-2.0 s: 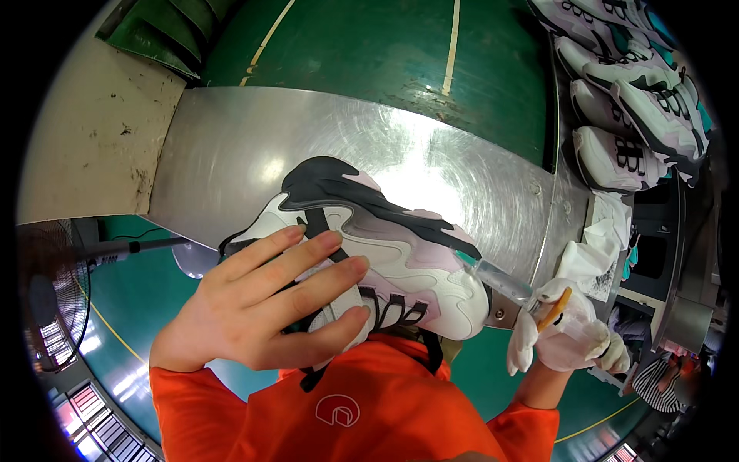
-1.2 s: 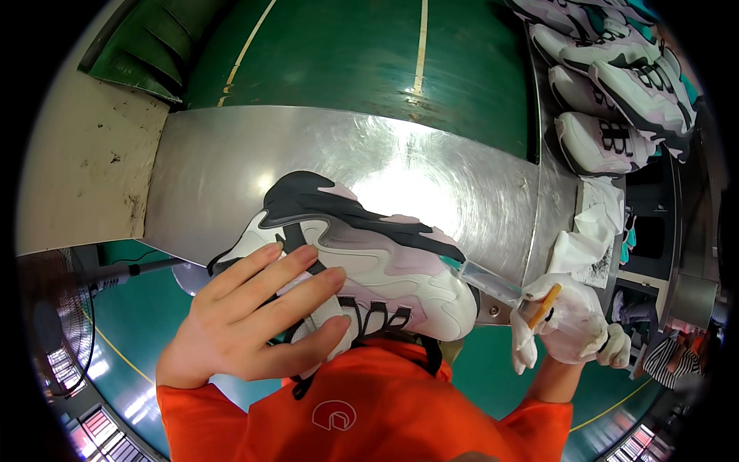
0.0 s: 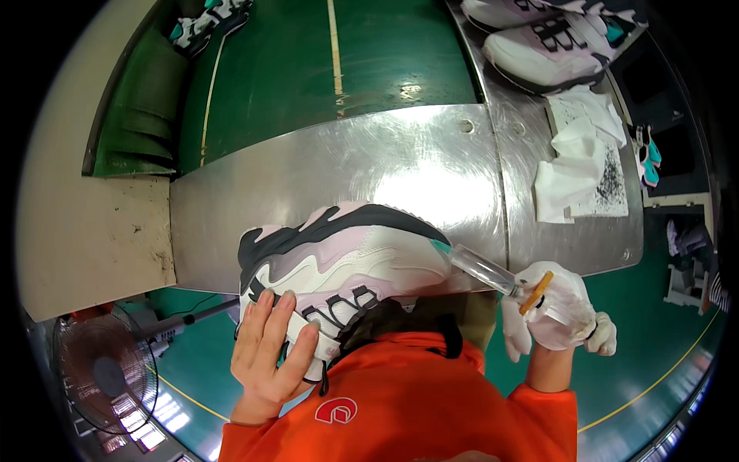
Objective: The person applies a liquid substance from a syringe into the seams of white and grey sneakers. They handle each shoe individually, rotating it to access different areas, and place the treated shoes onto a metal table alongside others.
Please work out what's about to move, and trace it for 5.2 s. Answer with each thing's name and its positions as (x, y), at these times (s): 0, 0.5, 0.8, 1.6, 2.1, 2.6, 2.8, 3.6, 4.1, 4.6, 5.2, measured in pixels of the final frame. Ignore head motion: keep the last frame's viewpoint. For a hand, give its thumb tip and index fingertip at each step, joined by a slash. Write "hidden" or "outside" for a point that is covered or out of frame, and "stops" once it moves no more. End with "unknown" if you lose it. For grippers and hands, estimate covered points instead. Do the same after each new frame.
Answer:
clear syringe with teal tip: (491, 274) (490, 294) (486, 301) (444, 276) (438, 276) (468, 258) (388, 234) (325, 146) (568, 219) (580, 253) (606, 274)
white, lilac and grey sneaker: (335, 271) (341, 263) (339, 264) (349, 216) (338, 215) (304, 234) (266, 267) (286, 201) (277, 32) outside outside
white wiping cloth: (569, 176) (569, 176) (569, 176) (569, 176) (569, 176) (569, 176) (569, 176) (569, 176) (569, 176) (569, 176) (600, 169)
left hand: (313, 337)/(313, 322) (315, 331)/(309, 317) (310, 333)/(310, 316) (291, 262)/(289, 196) (408, 188)/(410, 158) (398, 216)/(420, 161) (179, 236)/(264, 99) (210, 141)/(240, 111) (204, 21)/(222, 18) (408, 8)/(398, 19) (605, 134)/(606, 127)
right hand: (597, 328)/(521, 293) (565, 364)/(502, 297) (549, 410)/(497, 302) (424, 377)/(429, 305) (418, 378)/(425, 305) (444, 327)/(441, 297) (460, 394)/(424, 278) (391, 158)/(348, 148) (516, 259)/(570, 214) (569, 271)/(551, 255) (610, 364)/(607, 278)

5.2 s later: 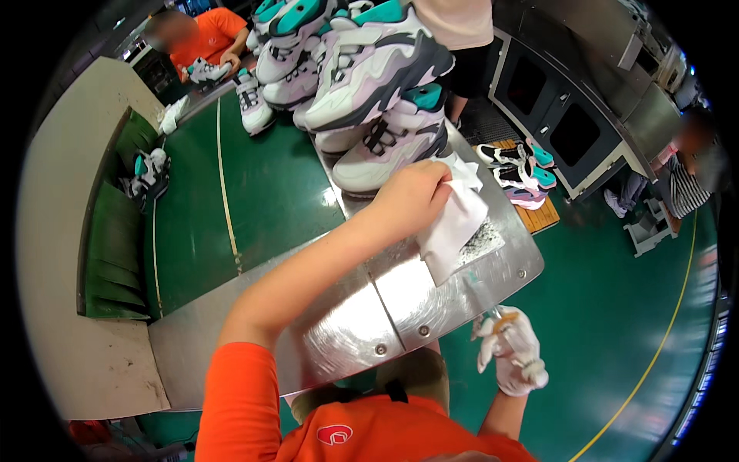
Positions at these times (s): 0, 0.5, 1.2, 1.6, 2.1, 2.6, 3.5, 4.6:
clear syringe with teal tip: (490, 305) (480, 287) (462, 284) (454, 292) (457, 282) (375, 328) (320, 337) (331, 343)
white, lilac and grey sneaker: (372, 75) (372, 75) (195, 327) (268, 329) (257, 368) (263, 369) (255, 366) (262, 367)
left hand: (448, 194)/(448, 187) (318, 115)/(355, 145) (201, 190)/(222, 176) (241, 249)/(243, 237) (242, 404)/(254, 387) (246, 404)/(242, 391) stops
right hand: (527, 371)/(500, 305) (528, 330)/(493, 284) (449, 351)/(461, 274) (452, 350)/(449, 282) (466, 335)/(457, 268) (445, 378)/(385, 328) (380, 341)/(330, 334) (393, 364)/(341, 338)

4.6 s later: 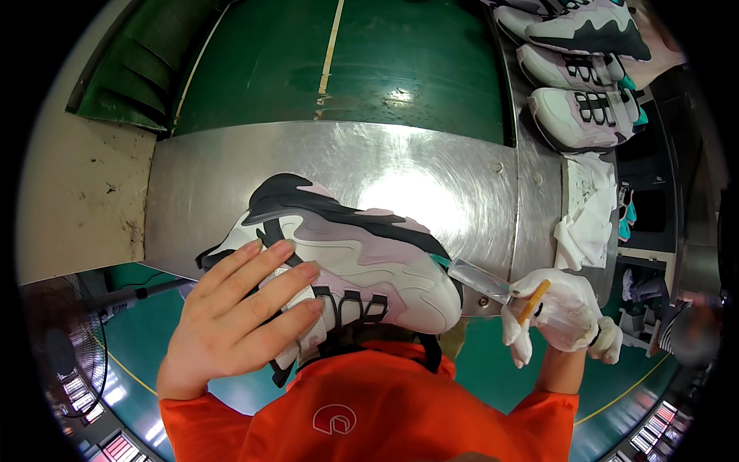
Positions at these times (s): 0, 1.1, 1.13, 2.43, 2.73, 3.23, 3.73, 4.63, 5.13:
clear syringe with teal tip: (487, 284) (499, 313) (498, 315) (456, 298) (449, 298) (537, 258) (351, 148) (595, 149) (530, 223)
white, lilac and grey sneaker: (341, 263) (352, 268) (354, 269) (398, 224) (430, 228) (430, 247) (348, 227) (369, 181) (389, 189)
left hand: (295, 319)/(305, 305) (327, 335)/(325, 329) (326, 336)/(325, 329) (328, 282)/(350, 189) (427, 259)/(437, 167) (493, 223)/(498, 130) (255, 137)/(288, 92) (279, 195)/(271, 216) (409, 178)/(355, 104)
right hand: (564, 346)/(507, 285) (544, 351)/(503, 316) (545, 354)/(501, 317) (425, 386)/(449, 323) (423, 383)/(439, 326) (535, 348)/(525, 293) (487, 267)/(386, 151) (619, 280)/(596, 163) (462, 290)/(487, 234)

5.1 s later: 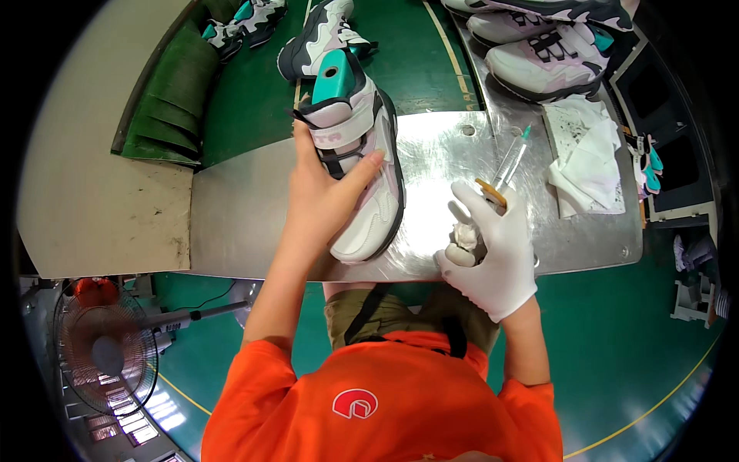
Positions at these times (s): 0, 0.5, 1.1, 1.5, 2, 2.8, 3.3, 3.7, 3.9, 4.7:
clear syringe with teal tip: (506, 170) (447, 148) (448, 164) (515, 129) (531, 181) (574, 208) (542, 201) (573, 199) (574, 240) (543, 246)
white, lilac and grey sneaker: (360, 167) (344, 168) (351, 166) (353, 168) (346, 106) outside stops
white, lilac and grey sneaker: (318, 40) (318, 40) (318, 40) (318, 40) (318, 40) (318, 40) (276, 13) (357, 190) (378, 187) (338, 245)
left hand: (374, 155)/(322, 111) (358, 154)/(312, 119) (370, 158)/(321, 113) (360, 156)/(313, 117) (352, 89)/(306, 62) (345, 21)/(312, 7) outside (424, 127)/(421, 110) (390, 127)/(369, 109) (302, 299)/(308, 288)
right hand: (455, 253)/(462, 189) (421, 239)/(404, 191) (432, 256)/(423, 225) (438, 203)/(454, 164) (489, 212)/(515, 171) (502, 229)/(541, 194) (488, 239)/(555, 189) (532, 241)/(575, 189) (533, 294)/(575, 228) (567, 314)/(561, 239)

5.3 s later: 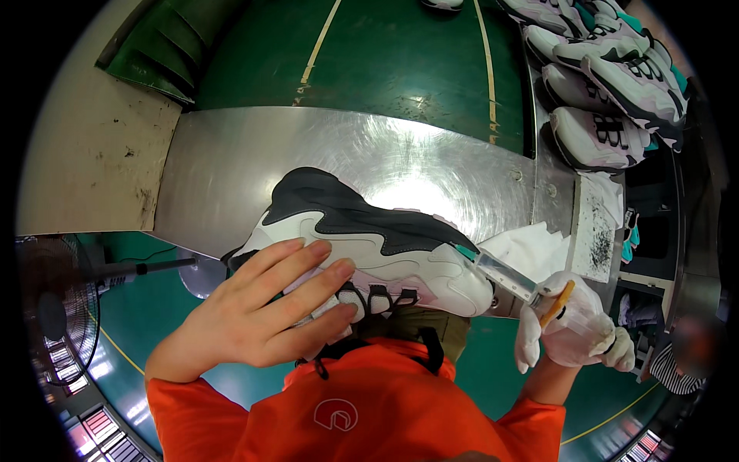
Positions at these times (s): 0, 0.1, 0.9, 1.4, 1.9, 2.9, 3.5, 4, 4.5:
clear syringe with teal tip: (512, 278) (513, 280) (515, 294) (523, 306) (518, 317) (493, 317) (461, 289) (457, 286) (558, 266)
white, lilac and grey sneaker: (364, 252) (364, 251) (370, 256) (367, 262) (359, 273) (391, 251) (401, 211) (439, 213) (431, 230)
left hand: (332, 318)/(343, 301) (331, 319)/(342, 303) (324, 320)/(334, 310) (311, 318)/(334, 311) (323, 343)/(339, 326) (316, 317)/(357, 275) (337, 254)/(366, 173) (460, 212)/(444, 152) (508, 215)/(519, 161)
right hand: (609, 341)/(537, 281) (611, 344)/(537, 285) (600, 336)/(534, 304) (598, 354)/(539, 319) (581, 363)/(523, 331) (463, 412)/(485, 346) (429, 373)/(460, 315) (431, 382)/(440, 312) (546, 368)/(555, 296)

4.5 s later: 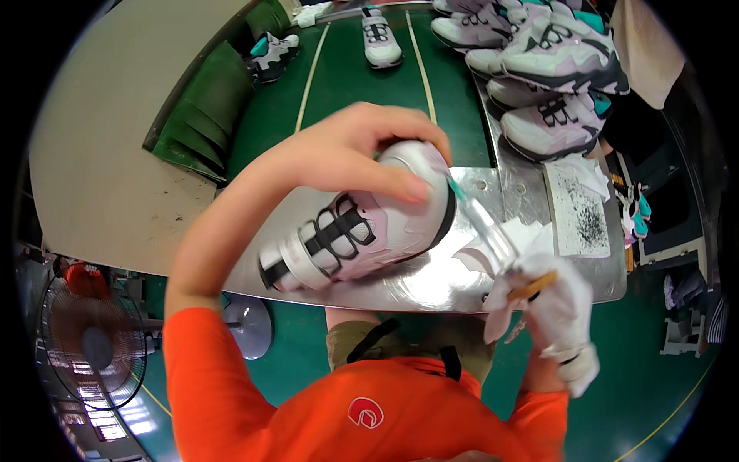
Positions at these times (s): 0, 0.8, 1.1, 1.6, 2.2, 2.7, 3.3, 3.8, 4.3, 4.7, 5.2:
clear syringe with teal tip: (492, 234) (353, 174) (386, 187) (437, 199) (603, 203) (647, 197) (563, 254) (554, 237) (555, 269) (571, 264) (566, 274)
white, lilac and grey sneaker: (364, 225) (333, 228) (338, 226) (347, 225) (388, 258) (320, 69) (398, 28) (403, 33) stops
white, lilac and grey sneaker: (563, 58) (563, 58) (563, 58) (563, 58) (563, 58) (563, 58) (563, 58) (566, 51) (316, 185) (368, 237) (351, 265)
white wiping cloth: (517, 245) (517, 245) (517, 245) (517, 245) (517, 245) (579, 214) (579, 220) stops
left hand: (420, 204)/(435, 167) (275, 167)/(290, 154) (277, 165)/(294, 157) (279, 165)/(297, 159) (347, 175)/(350, 165) (264, 92)/(278, 100) (387, 45)/(385, 60) (512, 38)/(523, 53) (387, 80)/(395, 85) (425, 183)/(409, 164) (328, 316)/(343, 305)
right hand: (516, 331)/(502, 262) (402, 225)/(378, 176) (436, 227)/(411, 183) (493, 233)/(487, 177) (555, 237)/(587, 202) (591, 229)/(625, 188) (497, 300)/(549, 260) (496, 272)/(550, 233) (516, 321)/(550, 264) (541, 313)/(569, 256) (553, 322)/(563, 267)

